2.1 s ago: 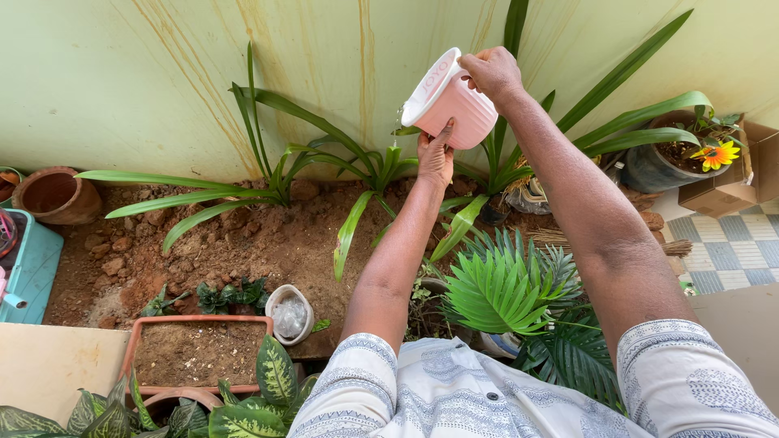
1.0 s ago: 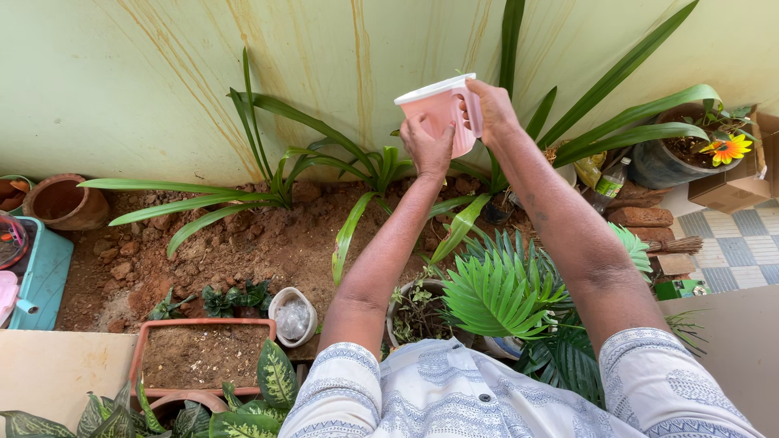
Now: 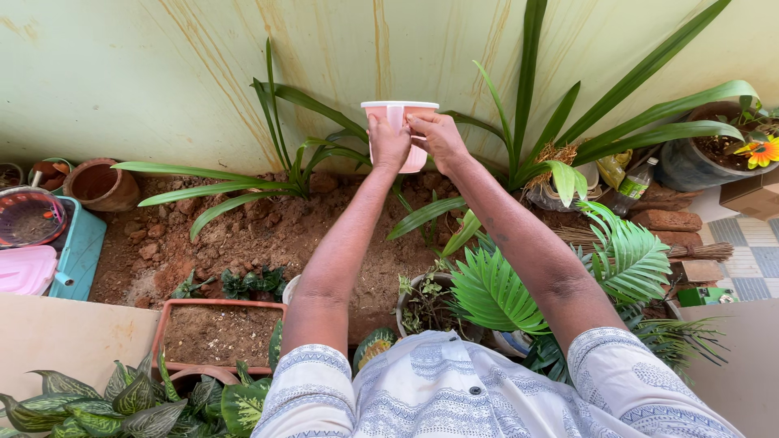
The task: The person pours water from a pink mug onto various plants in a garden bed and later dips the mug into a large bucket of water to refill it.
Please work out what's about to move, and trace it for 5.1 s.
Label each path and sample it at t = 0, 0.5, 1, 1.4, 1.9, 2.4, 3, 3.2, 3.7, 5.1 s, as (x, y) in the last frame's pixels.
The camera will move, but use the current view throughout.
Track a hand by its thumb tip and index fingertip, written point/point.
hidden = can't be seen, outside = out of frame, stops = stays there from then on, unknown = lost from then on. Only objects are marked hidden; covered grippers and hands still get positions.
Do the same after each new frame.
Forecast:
pink plastic mug with white rim: (399, 135) (392, 123) (389, 119) (389, 115) (392, 113) (396, 118) (392, 115) (390, 112) (389, 115) (405, 139)
left hand: (407, 128)/(387, 119) (386, 108)/(377, 99) (385, 100)/(380, 97) (384, 101)/(377, 98) (386, 97)/(381, 94) (387, 108)/(382, 105) (386, 102)/(383, 97) (384, 101)/(381, 95) (380, 104)/(376, 100) (383, 126)/(379, 121)
right hand: (411, 117)/(405, 122) (405, 133)/(417, 139) (389, 133)/(389, 132) (388, 132)/(389, 131) (389, 129)/(392, 127) (394, 135)/(401, 127) (388, 133)/(395, 131) (386, 131)/(393, 129) (384, 134)/(396, 130) (401, 144)/(408, 118)

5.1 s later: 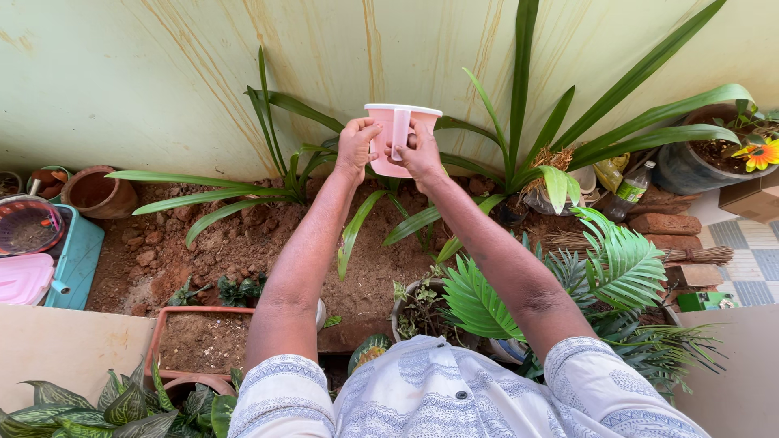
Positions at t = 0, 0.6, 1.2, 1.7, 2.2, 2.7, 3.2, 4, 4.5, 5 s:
pink plastic mug with white rim: (400, 140) (422, 122) (451, 123) (460, 121) (465, 113) (463, 108) (466, 105) (465, 101) (464, 104) (467, 109)
left hand: (378, 127)/(374, 122) (416, 128)/(389, 122) (450, 132)/(428, 121) (459, 132)/(436, 123) (469, 126)/(436, 122) (467, 123)/(438, 117) (470, 120)/(439, 116) (468, 119)/(440, 114) (472, 121)/(439, 116) (476, 124)/(441, 118)
right hand: (397, 145)/(404, 119) (452, 118)/(446, 100) (491, 117)/(480, 99) (495, 90)/(487, 97) (493, 66)/(497, 95) (486, 68)/(488, 87) (484, 62)/(489, 81) (478, 60)/(484, 79) (492, 66)/(494, 84) (499, 72)/(501, 92)

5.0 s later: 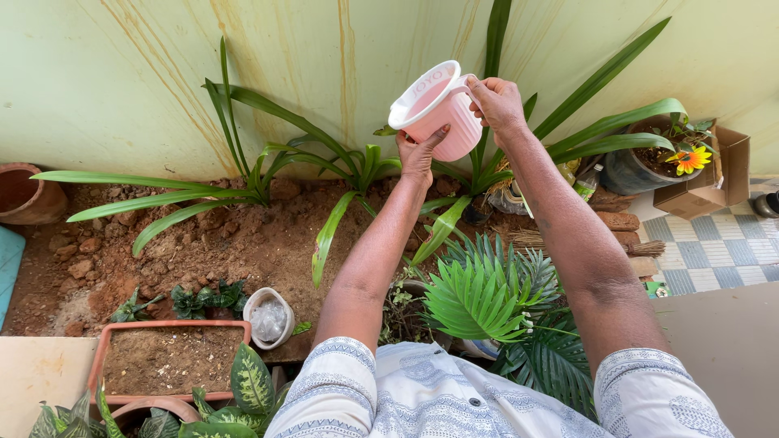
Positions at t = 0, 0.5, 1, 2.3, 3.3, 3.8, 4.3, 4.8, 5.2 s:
pink plastic mug with white rim: (437, 113) (444, 108) (443, 109) (439, 112) (436, 110) (425, 119) (400, 125) (380, 129) (374, 134)
left hand: (446, 129)/(408, 121) (449, 128)/(419, 120) (446, 127)/(418, 119) (446, 128)/(411, 122) (441, 125)/(409, 117) (426, 131)/(404, 113) (399, 132)/(367, 122) (408, 122)/(390, 125) (398, 129)/(382, 123)
right hand: (470, 78)/(471, 98) (466, 72)/(468, 89) (461, 73)/(465, 89) (467, 76)/(468, 96) (461, 73)/(462, 93) (462, 96)/(452, 113) (441, 98)/(421, 117) (427, 107)/(402, 114) (414, 116)/(387, 120)

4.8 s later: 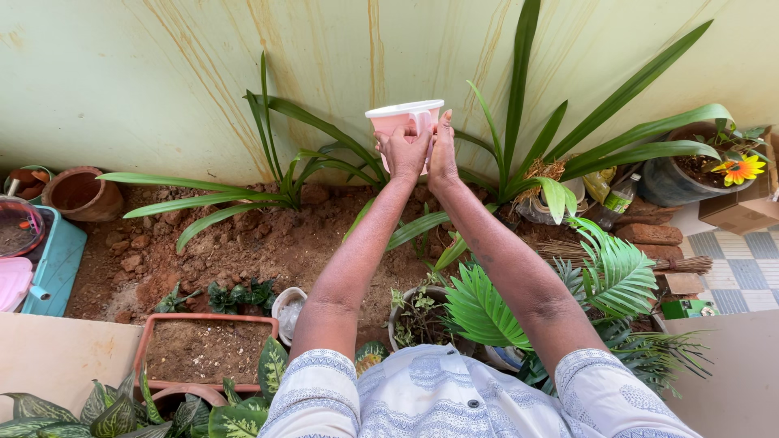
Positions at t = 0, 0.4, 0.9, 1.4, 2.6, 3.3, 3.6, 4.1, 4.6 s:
pink plastic mug with white rim: (405, 135) (399, 140) (389, 138) (385, 127) (386, 125) (383, 125) (387, 133) stops
left hand: (432, 129)/(416, 132) (422, 135)/(408, 129) (393, 126)/(386, 123) (374, 105)/(368, 107) (381, 99)/(376, 100) (377, 102)/(369, 109) (370, 117)/(371, 117) (380, 111)/(372, 117) (383, 108)/(378, 110)
right hand: (451, 115)/(427, 121) (438, 123)/(412, 127) (406, 146)/(427, 145) (386, 147)/(386, 144) (382, 144)/(379, 148) (380, 147)/(380, 147) (386, 155)/(389, 146) (381, 155)/(383, 154) (378, 153)/(376, 155)

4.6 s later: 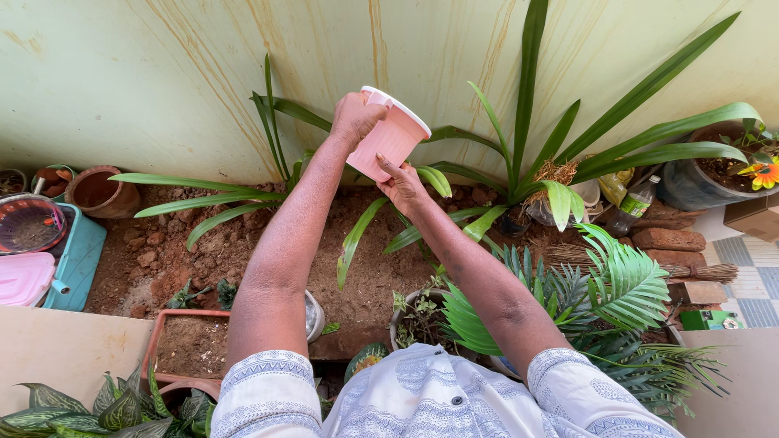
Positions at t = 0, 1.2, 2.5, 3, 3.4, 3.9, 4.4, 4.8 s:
pink plastic mug with white rim: (387, 135) (394, 144) (436, 138) (459, 124) stops
left hand: (384, 112)/(381, 114) (384, 129)/(385, 127) (434, 151)/(419, 136) (466, 139)/(438, 133) (469, 137)/(441, 134) (470, 137)/(449, 129) (472, 141)/(436, 136) (474, 142)/(442, 138)
right hand: (382, 157)/(382, 158) (383, 151)/(391, 141) (474, 129)/(474, 113) (503, 102)/(497, 88) (502, 91)/(494, 80) (503, 89)/(494, 80) (508, 99)/(502, 92) (506, 96)/(502, 91)

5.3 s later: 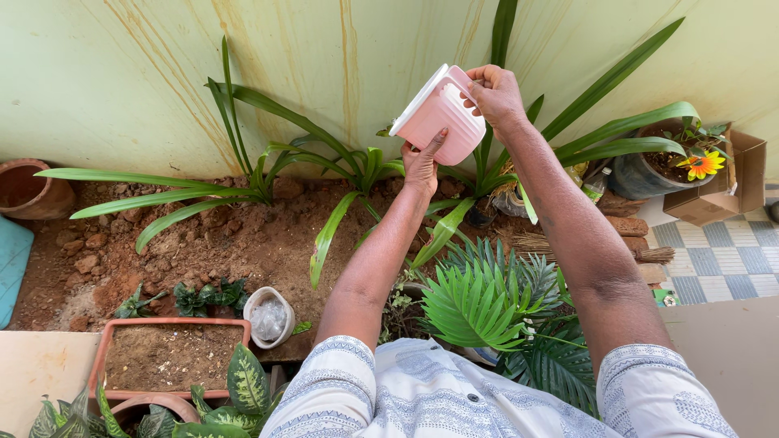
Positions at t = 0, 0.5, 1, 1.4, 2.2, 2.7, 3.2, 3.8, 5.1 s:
pink plastic mug with white rim: (439, 117) (433, 116) (434, 121) (414, 128) (354, 134) (338, 147) (337, 133) (341, 117) (346, 112)
left hand: (443, 134)/(422, 125) (440, 134)/(413, 126) (441, 139)/(415, 120) (425, 134)/(401, 131) (383, 131)/(360, 129) (339, 135)/(327, 132) (319, 108)/(316, 112) (331, 82)/(324, 83) (343, 73)/(332, 76)
right hand: (470, 83)/(465, 79) (468, 82)/(465, 81) (477, 93)/(470, 106) (449, 110)/(440, 116) (398, 131)/(382, 131) (357, 153)/(379, 143) (338, 154)/(349, 145) (340, 138)/(339, 136) (343, 136)/(339, 135)

